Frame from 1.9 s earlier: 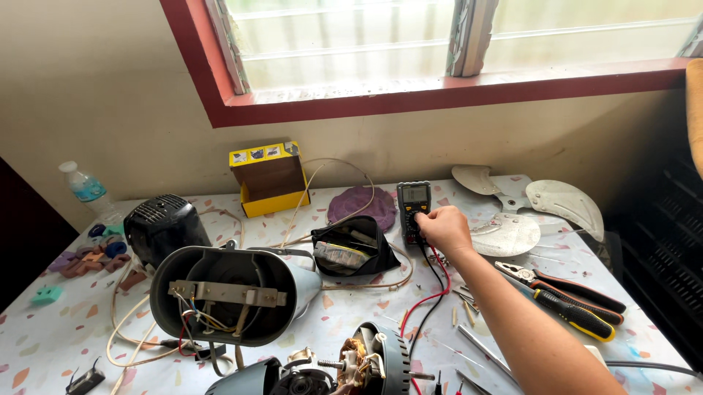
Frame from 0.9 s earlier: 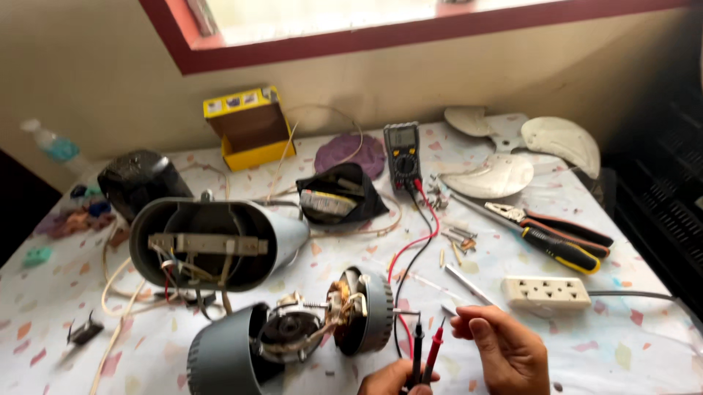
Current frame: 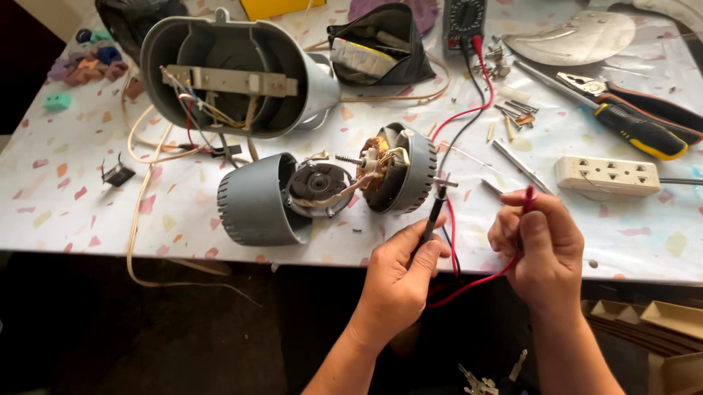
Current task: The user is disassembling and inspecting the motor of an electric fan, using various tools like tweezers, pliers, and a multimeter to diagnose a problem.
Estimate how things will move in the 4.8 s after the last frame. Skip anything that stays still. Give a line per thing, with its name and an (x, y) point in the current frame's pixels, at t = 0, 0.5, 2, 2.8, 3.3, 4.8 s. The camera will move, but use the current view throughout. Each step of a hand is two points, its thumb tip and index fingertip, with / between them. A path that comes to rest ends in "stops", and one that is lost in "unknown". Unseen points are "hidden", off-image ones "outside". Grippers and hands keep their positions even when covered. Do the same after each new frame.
black multimeter probe: (432, 221) (426, 239) (369, 277) (303, 215) (302, 210) (325, 152)
red multimeter probe: (526, 214) (464, 222) (527, 215) (503, 212) (487, 181) (457, 146)
left hand: (436, 243)/(444, 217) (426, 258)/(436, 229) (364, 281)/(376, 269) (306, 222)/(321, 212) (325, 197)/(327, 186) (341, 151)/(340, 146)
right hand: (526, 214)/(505, 203) (468, 230)/(455, 214) (510, 215)/(517, 191) (477, 202)/(479, 185) (457, 174)/(461, 150) (432, 143)/(428, 124)

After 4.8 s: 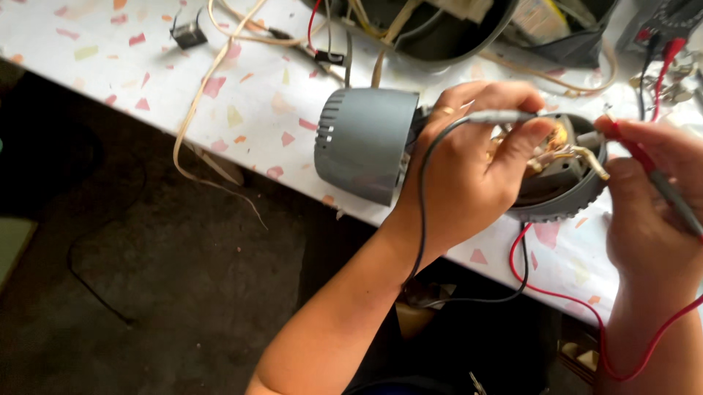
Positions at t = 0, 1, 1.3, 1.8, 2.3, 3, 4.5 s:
black multimeter probe: (507, 116) (516, 93) (522, 92) (514, 92) (519, 92) (520, 90) (521, 100)
red multimeter probe: (652, 173) (652, 169) (653, 172) (655, 170) (682, 164) (684, 168) (666, 166)
left hand: (542, 126)/(530, 117) (557, 119)/(557, 115) (560, 118)/(559, 112) (562, 114)/(562, 107) (560, 115)/(561, 111) (564, 108)/(558, 107) (571, 106)/(565, 106)
right hand: (613, 156)/(628, 130) (624, 153)/(630, 126) (622, 153)/(635, 128) (617, 152)/(631, 126) (639, 143)/(641, 117) (625, 151)/(636, 136) (606, 148)/(611, 125)

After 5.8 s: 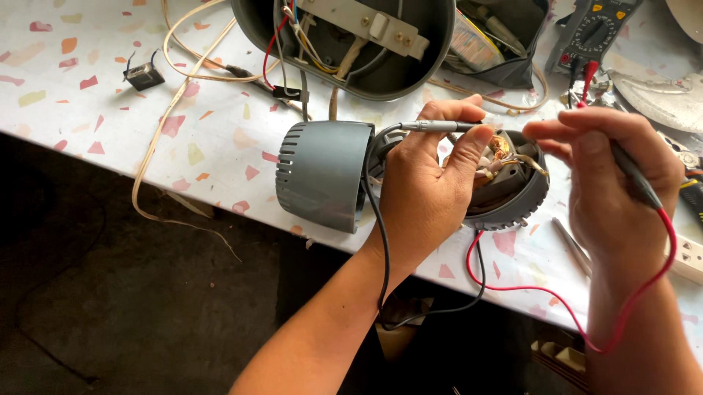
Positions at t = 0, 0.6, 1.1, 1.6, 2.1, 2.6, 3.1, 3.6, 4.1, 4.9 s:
black multimeter probe: (442, 126) (431, 128) (428, 133) (431, 144) (430, 225) (431, 245) (421, 245) (464, 92) (496, 88) (467, 96)
red multimeter probe: (623, 161) (556, 126) (570, 124) (645, 140) (669, 205) (623, 196) (629, 139) (577, 116) (576, 115) (563, 125)
fan motor stator with copper windings in gray housing: (506, 179) (502, 182) (501, 182) (505, 185) (527, 189) (528, 183) (533, 185) (518, 183) (520, 185) (509, 179)
left hand: (483, 129)/(480, 122) (471, 133)/(470, 125) (471, 137)/(470, 129) (473, 146)/(469, 134) (473, 202)/(479, 188) (393, 264)/(487, 188) (374, 251)/(477, 196) (512, 139)/(517, 124) (514, 131)/(518, 131) (496, 132)/(492, 139)
right hand: (571, 130)/(558, 120) (503, 137)/(509, 141) (523, 123)/(522, 131) (599, 111)/(575, 132) (631, 178)/(626, 171) (625, 210)/(626, 130) (583, 153)/(569, 132) (535, 134)/(531, 134) (537, 124)/(535, 126) (525, 125)/(518, 119)

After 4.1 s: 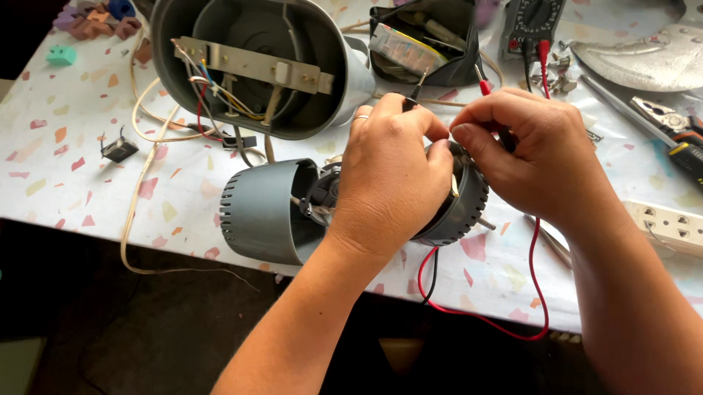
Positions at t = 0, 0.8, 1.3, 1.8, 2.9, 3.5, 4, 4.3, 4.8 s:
black multimeter probe: (410, 104) (380, 119) (381, 127) (377, 134) (388, 133) (410, 122) (418, 122) stops
red multimeter probe: (497, 115) (485, 127) (480, 126) (466, 131) (500, 126) (498, 132) (508, 127) (505, 132) (518, 129)
fan motor stator with copper windings in gray housing: (457, 194) (442, 191) (439, 196) (435, 199) (441, 198) (463, 198) stops
left hand: (436, 143)/(444, 141) (415, 148)/(416, 155) (414, 155)/(416, 155) (411, 160)/(412, 160) (417, 160)/(417, 162) (431, 157)/(429, 153) (431, 160)/(438, 154) (437, 160)/(445, 147) (440, 160)/(444, 153)
right hand: (461, 131)/(459, 133) (449, 134)/(441, 130) (446, 138)/(436, 129) (441, 144)/(437, 149) (464, 142)/(458, 141) (460, 139)/(460, 139) (481, 137)/(473, 143) (470, 140)/(465, 138) (486, 137)/(481, 139)

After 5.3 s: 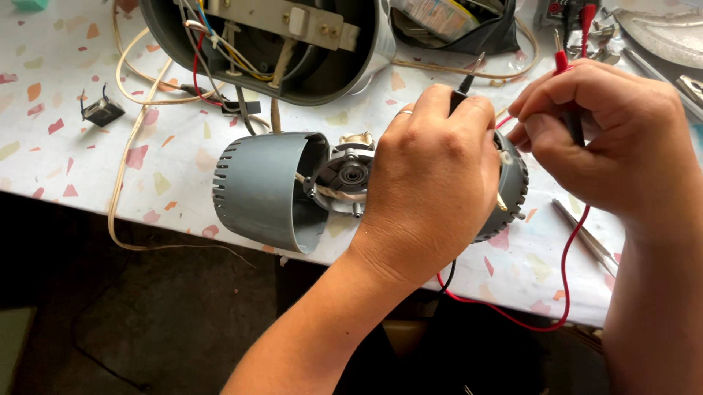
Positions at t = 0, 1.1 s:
black multimeter probe: (459, 95) (414, 133)
red multimeter probe: (570, 104) (553, 120)
fan motor stator with copper windings in gray housing: (504, 189) (481, 184)
left hand: (482, 133)/(483, 129) (448, 162)/(462, 144)
right hand: (530, 118)/(520, 122) (499, 184)/(496, 105)

